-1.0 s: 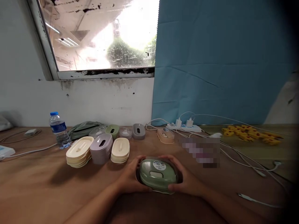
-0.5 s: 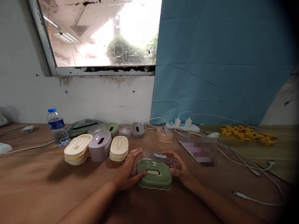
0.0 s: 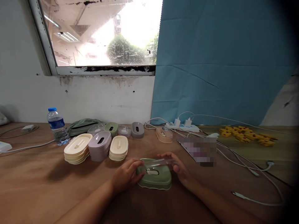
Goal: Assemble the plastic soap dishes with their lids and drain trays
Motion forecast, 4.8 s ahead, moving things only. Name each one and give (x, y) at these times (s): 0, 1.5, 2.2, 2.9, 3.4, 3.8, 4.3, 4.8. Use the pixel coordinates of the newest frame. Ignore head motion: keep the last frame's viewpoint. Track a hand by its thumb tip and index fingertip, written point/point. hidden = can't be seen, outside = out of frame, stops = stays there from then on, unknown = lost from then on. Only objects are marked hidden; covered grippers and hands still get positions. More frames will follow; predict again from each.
clear plastic lid with sticker: (156, 163) (127, 130) stops
green slotted soap dish shell: (155, 174) (155, 174) (156, 175) (155, 171) (155, 171) (160, 154) (166, 149) (165, 144)
cream oval drain tray: (154, 176) (154, 176) (154, 176) (154, 175) (153, 183) (154, 177) (154, 178) (157, 183)
left hand: (143, 173)/(145, 164) (129, 130)/(129, 131) (150, 195)/(147, 163) (151, 188)/(137, 159) (150, 190)/(139, 161) (148, 194)/(142, 162) (149, 196)/(145, 171) (150, 202)/(147, 175)
right hand: (176, 166)/(163, 157) (175, 152)/(171, 157) (168, 199)/(155, 169) (165, 191)/(155, 168) (165, 182)/(157, 171) (171, 158)/(160, 159) (174, 157)/(165, 154) (165, 160)/(163, 148)

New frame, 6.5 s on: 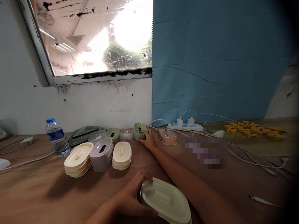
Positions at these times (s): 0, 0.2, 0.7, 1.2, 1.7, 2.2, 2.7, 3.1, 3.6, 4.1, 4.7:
cream oval drain tray: (165, 200) (165, 200) (165, 200) (165, 201) (165, 201) (164, 200) (152, 167) (149, 154) (127, 144) (121, 148) (121, 150)
left hand: (155, 219)/(153, 184) (156, 218)/(153, 184) (156, 221)/(154, 185) (156, 223)/(155, 185) (155, 223)/(154, 185) (155, 223)/(153, 184) (136, 173)/(135, 173) (129, 163)/(133, 156) (126, 167)/(125, 170) (123, 162)/(124, 156) (125, 164)/(129, 157)
right hand: (138, 139)/(140, 132) (138, 139)/(140, 132) (139, 137)/(140, 132) (137, 141)/(137, 132) (138, 142)/(137, 132) (141, 136)/(141, 128) (158, 161)/(153, 157) (159, 155)/(157, 155) (133, 150)/(129, 147) (128, 163)/(123, 155) (162, 139)/(165, 130)

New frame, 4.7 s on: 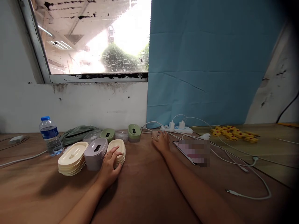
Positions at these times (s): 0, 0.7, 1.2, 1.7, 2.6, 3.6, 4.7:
clear plastic lid with sticker: (159, 134) (160, 133) (145, 170) (155, 152) (121, 126) (119, 133) (122, 132)
peach slotted soap dish shell: (159, 138) (158, 136) (142, 175) (139, 174) (134, 175) (134, 175) (146, 166)
left hand: (119, 163)/(123, 156) (129, 170)/(129, 167) (143, 183)/(140, 157) (131, 168)/(141, 165) (123, 161)/(143, 169) (124, 162)/(143, 170) (147, 168)/(140, 155)
right hand: (154, 140)/(158, 131) (159, 140)/(164, 134) (156, 188)/(154, 165) (167, 154)/(156, 152) (126, 124)/(126, 123) (120, 135)/(121, 133) (151, 182)/(154, 181)

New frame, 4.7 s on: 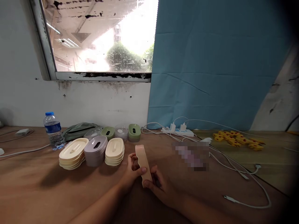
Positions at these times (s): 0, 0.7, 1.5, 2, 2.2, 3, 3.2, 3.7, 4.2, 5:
peach slotted soap dish shell: (143, 166) (152, 156) (158, 148) (162, 146) (163, 146) (167, 149) (166, 149) (147, 123) (132, 126) (132, 127)
cream oval drain tray: hidden (137, 164) (140, 166) (143, 166) (144, 167) (137, 148) (117, 144) (115, 144) stops
left hand: (144, 167)/(138, 154) (133, 155)/(139, 153) (138, 159)/(138, 154) (137, 160)/(132, 151) (142, 167)/(138, 153) (136, 171)/(145, 166) (118, 160)/(125, 154) (115, 157)/(120, 149) (115, 161)/(121, 152) (115, 161)/(121, 152)
right hand: (147, 181)/(150, 180) (162, 155)/(159, 156) (166, 153)/(165, 150) (171, 147)/(164, 145) (173, 146)/(166, 145) (174, 150)/(169, 145) (174, 150)/(168, 147) (143, 129)/(146, 127) (128, 129)/(133, 128) (129, 129)/(132, 125)

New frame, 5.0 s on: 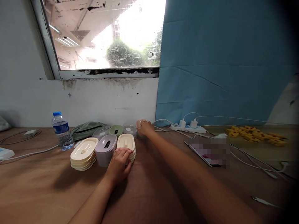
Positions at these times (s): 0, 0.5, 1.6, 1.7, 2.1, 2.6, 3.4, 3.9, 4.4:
left hand: (129, 162)/(134, 153) (129, 160)/(135, 152) (142, 175)/(140, 179) (142, 176)/(140, 179) stops
right hand: (138, 127)/(141, 123) (151, 128)/(150, 124) (177, 166)/(183, 168) (177, 165)/(183, 168) (176, 168)/(181, 169) (176, 169)/(180, 168) (167, 164)/(171, 165) (148, 137)/(148, 129) (147, 135)/(146, 130)

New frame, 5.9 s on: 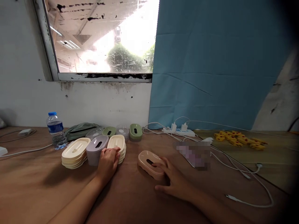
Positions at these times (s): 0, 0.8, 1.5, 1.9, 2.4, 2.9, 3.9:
peach slotted soap dish shell: (151, 164) (164, 155) (151, 173) (149, 172) (148, 171) (149, 176) (149, 179)
cream oval drain tray: (116, 144) (149, 177) (148, 183) (148, 181) (147, 177) (148, 181) (148, 186)
left hand: (118, 154)/(121, 150) (134, 185)/(138, 185) (136, 191)/(140, 166) (135, 189)/(139, 169) (136, 187)/(138, 166) (136, 192)/(137, 168) (136, 197)/(138, 172)
right hand: (158, 186)/(154, 165) (175, 165)/(174, 161) (164, 189)/(158, 174) (161, 190)/(153, 167) (159, 189)/(152, 166) (161, 195)/(154, 168) (164, 201)/(154, 173)

